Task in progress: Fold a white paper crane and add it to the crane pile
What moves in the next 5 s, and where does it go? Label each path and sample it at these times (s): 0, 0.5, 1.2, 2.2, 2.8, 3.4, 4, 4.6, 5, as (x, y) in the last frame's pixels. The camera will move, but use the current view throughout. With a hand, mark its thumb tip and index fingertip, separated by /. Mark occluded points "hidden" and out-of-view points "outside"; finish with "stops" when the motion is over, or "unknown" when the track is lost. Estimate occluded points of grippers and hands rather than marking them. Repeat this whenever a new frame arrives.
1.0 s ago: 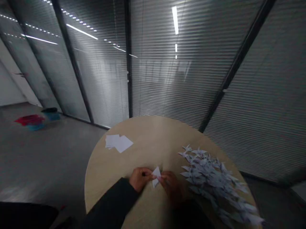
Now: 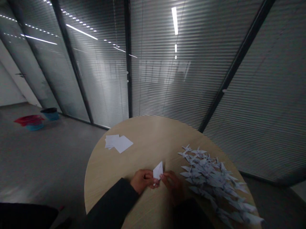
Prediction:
partly folded white paper crane: (158, 172) (160, 176) (159, 171) (152, 179) (152, 172) (155, 177) (154, 181) (155, 175) (155, 175)
left hand: (159, 180)/(157, 181) (162, 186)/(158, 188) (160, 180)/(156, 183) (157, 174)/(152, 178) (154, 169)/(148, 162) (158, 177)/(154, 175) (158, 174)/(154, 178) (156, 174)/(154, 174) (155, 173)/(153, 174)
right hand: (162, 175)/(161, 177) (161, 175)/(162, 182) (163, 174)/(162, 177) (154, 184)/(155, 186) (162, 175)/(161, 179) (159, 177)/(157, 180) (158, 178)/(157, 182) (161, 177)/(159, 173) (157, 182)/(154, 180)

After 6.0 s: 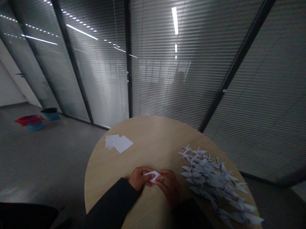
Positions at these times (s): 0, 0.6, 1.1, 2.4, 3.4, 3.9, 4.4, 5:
left hand: (156, 175)/(154, 176) (156, 175)/(155, 176) (157, 175)/(155, 176) (158, 180)/(155, 175) (156, 178)/(155, 171) (157, 176)/(153, 172) (157, 178)/(154, 169) (156, 178)/(155, 176)

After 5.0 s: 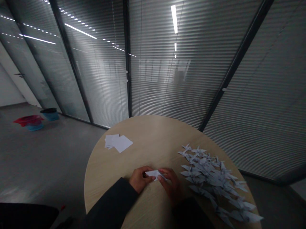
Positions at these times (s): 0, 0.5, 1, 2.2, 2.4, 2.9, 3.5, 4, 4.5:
partly folded white paper crane: (155, 174) (155, 179) (155, 180) (154, 181) (154, 177) (157, 176) (157, 179) stops
left hand: (156, 178)/(155, 175) (160, 181)/(158, 183) (159, 180)/(158, 184) (157, 179)/(157, 184) (155, 176)/(156, 178) (155, 175)/(156, 177) (157, 177)/(156, 179) stops
right hand: (160, 176)/(159, 172) (161, 177)/(157, 176) (161, 178)/(158, 179) (161, 182)/(155, 176) (162, 182)/(154, 174) (163, 177)/(160, 170) (161, 174)/(161, 179) stops

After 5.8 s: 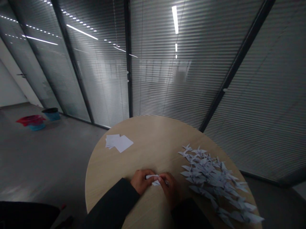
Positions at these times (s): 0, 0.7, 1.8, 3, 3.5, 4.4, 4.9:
left hand: (158, 177)/(156, 181) (157, 174)/(156, 181) (157, 176)/(156, 171) (156, 177)/(156, 174) (156, 175)/(156, 175) (155, 174)/(157, 177) (155, 173)/(156, 173)
right hand: (160, 176)/(159, 179) (163, 175)/(162, 181) (161, 177)/(157, 173) (162, 176)/(159, 176) (162, 176)/(158, 176) (163, 177)/(157, 178) (163, 176)/(160, 177)

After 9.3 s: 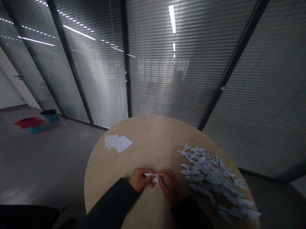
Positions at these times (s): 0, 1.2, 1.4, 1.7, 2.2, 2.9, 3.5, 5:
left hand: (157, 176)/(156, 178) (154, 173)/(154, 172) (155, 174)/(154, 172) (156, 175)/(155, 172) (155, 174)/(156, 173) (155, 173)/(156, 174) (155, 173)/(156, 173) (158, 183)/(156, 172)
right hand: (160, 176)/(157, 176) (162, 178)/(154, 174) (161, 176)/(157, 169) (159, 175)/(157, 173) (162, 175)/(157, 176) (161, 176)/(156, 177) (161, 176)/(159, 178) (160, 176)/(159, 178)

